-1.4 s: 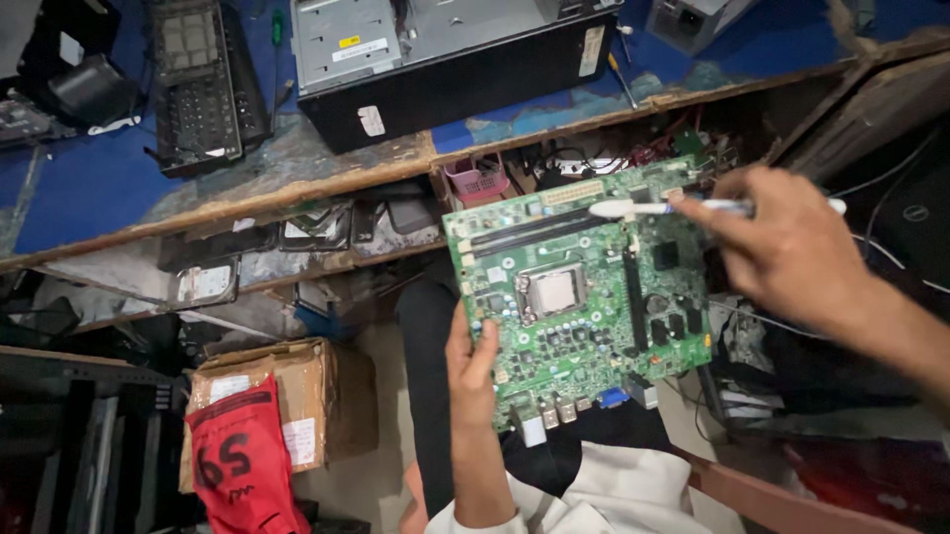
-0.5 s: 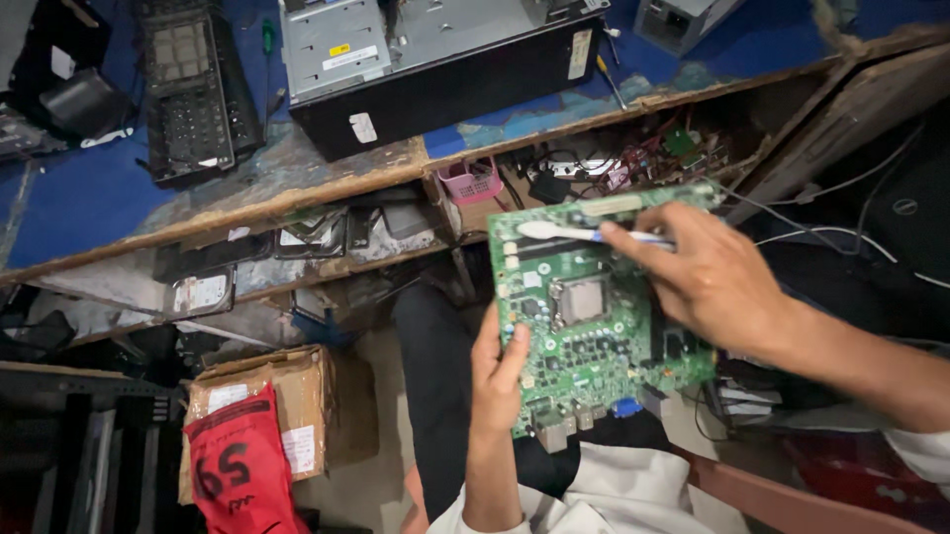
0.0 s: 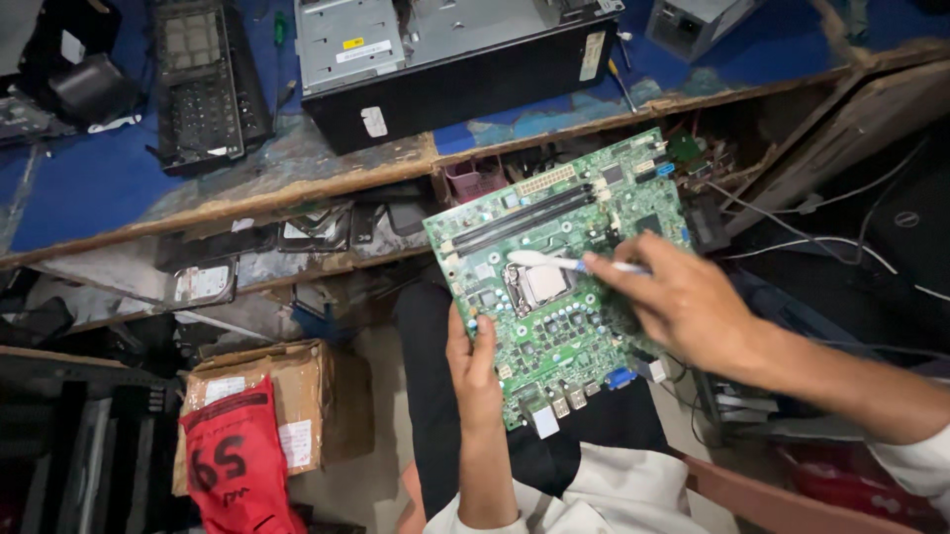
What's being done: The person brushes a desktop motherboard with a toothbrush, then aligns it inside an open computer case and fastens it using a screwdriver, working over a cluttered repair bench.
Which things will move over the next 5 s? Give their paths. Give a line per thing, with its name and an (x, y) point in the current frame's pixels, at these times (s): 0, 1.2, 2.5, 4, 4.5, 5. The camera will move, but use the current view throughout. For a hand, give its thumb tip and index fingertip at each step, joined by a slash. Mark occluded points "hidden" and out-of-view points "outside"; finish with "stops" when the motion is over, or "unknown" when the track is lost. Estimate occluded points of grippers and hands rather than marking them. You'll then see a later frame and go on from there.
green desktop motherboard: (564, 279) (474, 247) (482, 240) (447, 243) (427, 241) (436, 243)
white and blue toothbrush: (597, 267) (625, 283) (558, 331) (608, 277) (605, 290) (614, 252)
left hand: (485, 319)/(481, 284) (410, 336)/(394, 308) (448, 348)/(448, 316) (392, 373)/(410, 318) (381, 380)/(391, 319) (377, 381)/(390, 319)
right hand: (635, 298)/(583, 259) (673, 317)/(621, 277) (605, 344)/(553, 326) (651, 307)/(604, 278) (643, 305)/(607, 287) (639, 267)/(616, 243)

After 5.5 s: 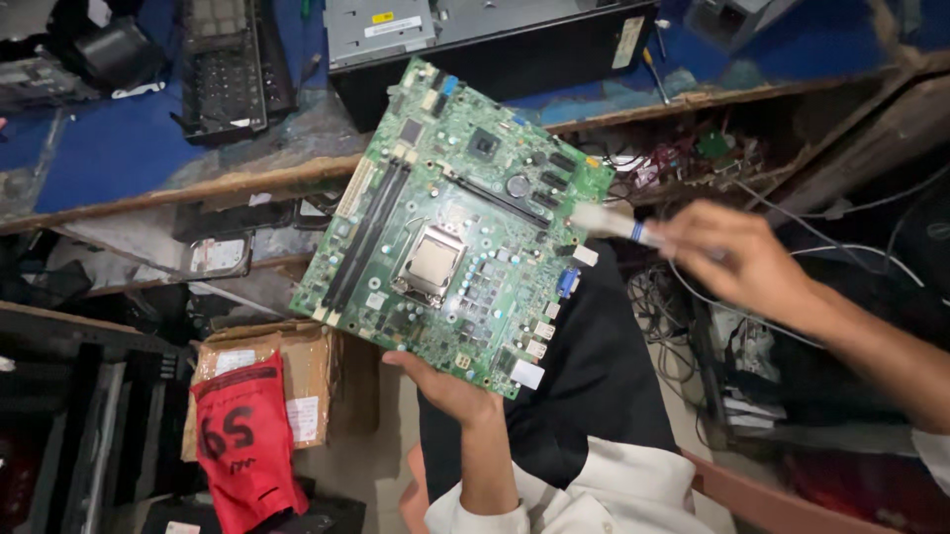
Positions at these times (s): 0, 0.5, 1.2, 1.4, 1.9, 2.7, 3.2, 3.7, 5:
green desktop motherboard: (456, 227) (516, 244) (542, 253) (550, 258) (557, 265) (547, 255) (580, 276) (578, 278) (575, 266)
white and blue toothbrush: (650, 234) (747, 166) (744, 174) (720, 193) (725, 179) (752, 194) (737, 167) (726, 188) (667, 221)
left hand: (387, 360)/(401, 301) (395, 326)/(429, 289) (413, 318)/(453, 283) (418, 316)/(454, 283) (428, 316)/(463, 287) (414, 316)/(453, 282) (447, 317)/(488, 294) (446, 313)/(488, 294) (455, 312)/(492, 290)
right hand: (673, 251)/(652, 232) (785, 194)/(739, 168) (780, 213)/(727, 173) (749, 229)/(702, 193) (758, 208)/(710, 171) (793, 209)/(762, 186) (757, 188)/(740, 159) (745, 214)/(731, 178) (694, 241)/(648, 216)

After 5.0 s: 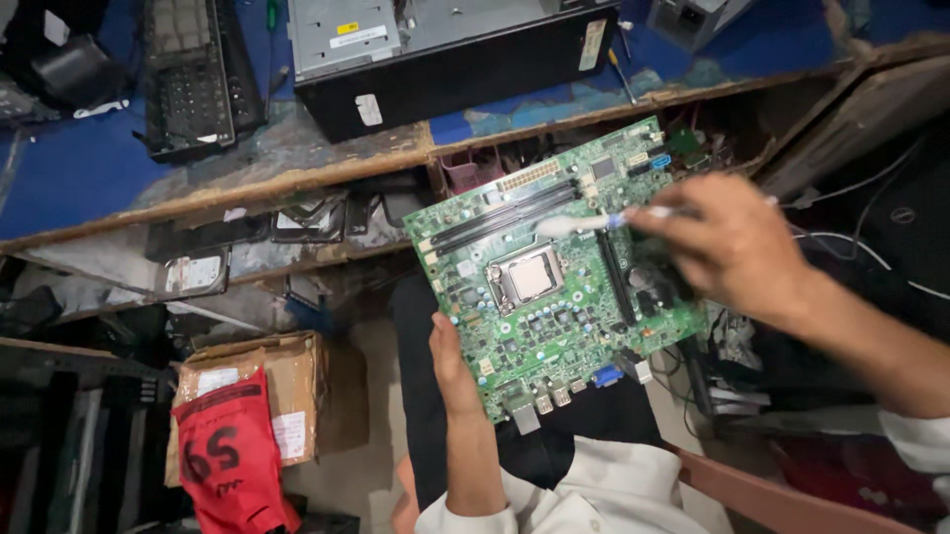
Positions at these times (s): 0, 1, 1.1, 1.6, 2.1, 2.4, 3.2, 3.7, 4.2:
green desktop motherboard: (555, 267) (566, 275) (567, 276) (542, 266) (539, 263) (544, 263) (535, 264) (533, 263) (549, 271)
white and blue toothbrush: (641, 218) (598, 266) (590, 282) (631, 295) (600, 323) (596, 308) (642, 274) (675, 279) (686, 264)
left hand: (438, 319)/(475, 294) (446, 319)/(481, 298) (449, 317)/(480, 297) (421, 320)/(459, 296) (419, 318)/(449, 296) (424, 317)/(463, 291) (415, 317)/(449, 292) (411, 318)/(450, 291) (418, 321)/(453, 293)
right hand: (668, 237)/(622, 214) (630, 279)/(588, 265) (628, 289)/(579, 277) (673, 313)/(631, 288) (636, 326)/(593, 314) (633, 325)/(594, 304) (684, 290)/(635, 269) (713, 293)/(673, 284) (726, 288)/(679, 262)

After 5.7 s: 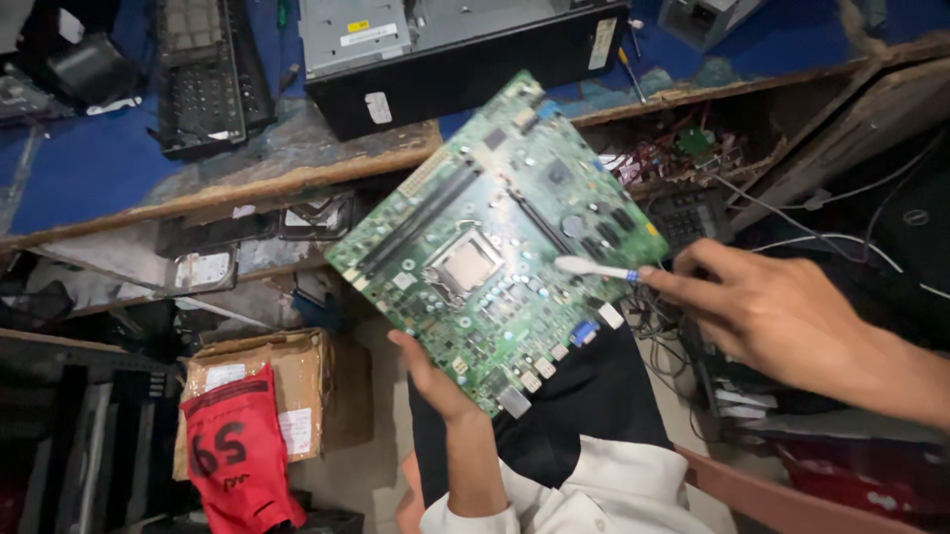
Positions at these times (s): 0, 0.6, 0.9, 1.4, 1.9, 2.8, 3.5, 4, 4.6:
green desktop motherboard: (497, 245) (522, 253) (547, 264) (555, 267) (581, 281) (545, 262) (520, 377) (520, 401) (508, 369)
white and blue toothbrush: (644, 277) (675, 292) (694, 284) (667, 222) (653, 211) (732, 163) (608, 246) (659, 31) (645, 34)
left hand: (393, 335)/(418, 295) (408, 327)/(436, 296) (423, 314)/(459, 288) (442, 320)/(473, 292) (470, 319)/(496, 296) (437, 302)/(466, 279) (419, 412)/(437, 399) (422, 401)/(443, 400) (388, 365)/(405, 358)
right hand: (694, 323)/(641, 271) (734, 314)/(660, 300) (725, 306)/(674, 291) (695, 250)/(675, 220) (692, 244)/(654, 208) (750, 188)/(739, 151) (619, 269)/(614, 261) (649, 77)/(659, 52) (648, 101)/(661, 60)

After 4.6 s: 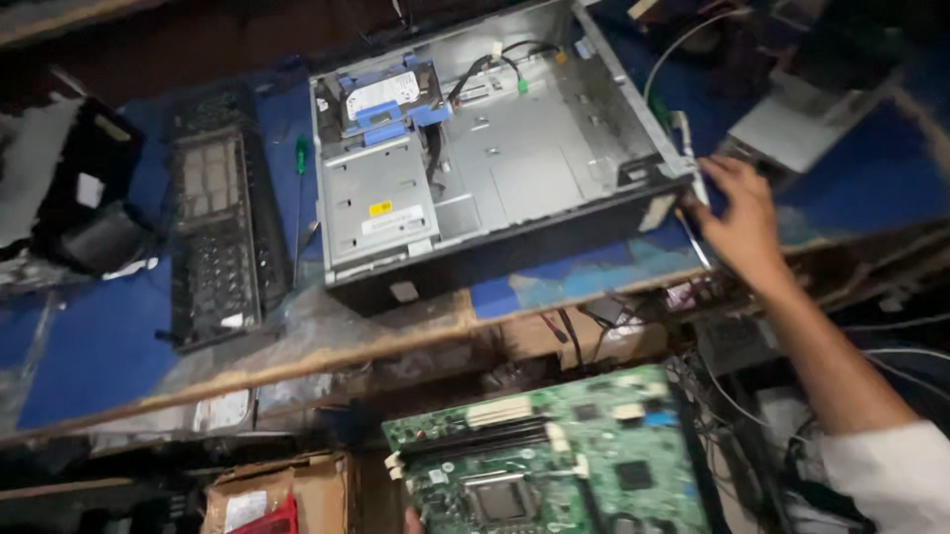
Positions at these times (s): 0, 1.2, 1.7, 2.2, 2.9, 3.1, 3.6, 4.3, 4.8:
green desktop motherboard: (546, 475) (601, 408) (583, 343) (559, 295) (500, 215) (485, 198) (530, 228) (488, 252) (501, 235)
white and blue toothbrush: (692, 160) (687, 130) stops
left hand: (416, 476)/(435, 461) (479, 424)/(502, 410) (484, 356)/(470, 343) (471, 315)/(457, 306) (435, 275)/(421, 270) (421, 268)/(408, 264) (399, 315)/(459, 294) (449, 294)/(437, 274) (477, 283)/(458, 262)
right hand: (690, 202)/(703, 162) (727, 417)/(714, 389) (701, 343)/(705, 315) (667, 303)/(685, 263) (643, 230)/(650, 221) (564, 276)/(559, 256) (600, 251)/(599, 246) (623, 248)/(616, 237) (594, 294)/(570, 250)

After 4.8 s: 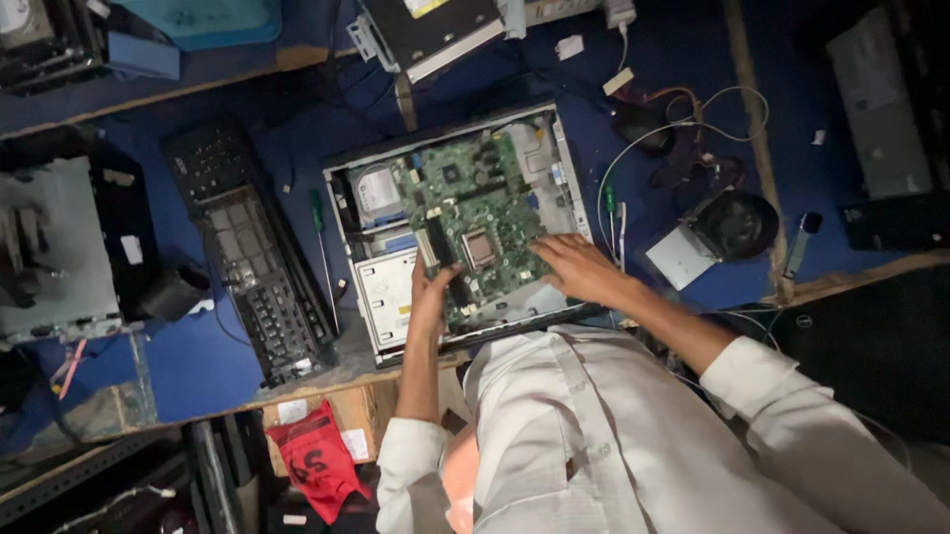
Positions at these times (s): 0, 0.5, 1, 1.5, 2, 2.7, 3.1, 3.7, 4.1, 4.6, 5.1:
green desktop motherboard: (477, 225) (492, 230) (514, 237) (518, 238) (516, 238) (515, 245) (519, 249) stops
left hand: (458, 269)/(440, 241) (476, 267)/(455, 235) (496, 267)/(483, 238) (479, 246)/(469, 235) (469, 247)/(466, 242) (460, 254)/(448, 248) (464, 257)/(461, 257) (470, 260)/(459, 246) (468, 258)/(457, 246) (462, 253)/(447, 239) (475, 252)/(461, 238)
right hand: (547, 282)/(532, 245) (547, 194)/(536, 169) (488, 159)/(477, 148) (489, 163)/(492, 164) (500, 176)/(496, 167) (480, 180)/(485, 178) (493, 190)/(497, 184) (496, 192)/(503, 189) (494, 191)/(501, 188) (485, 182)/(485, 176) (504, 185)/(487, 174)

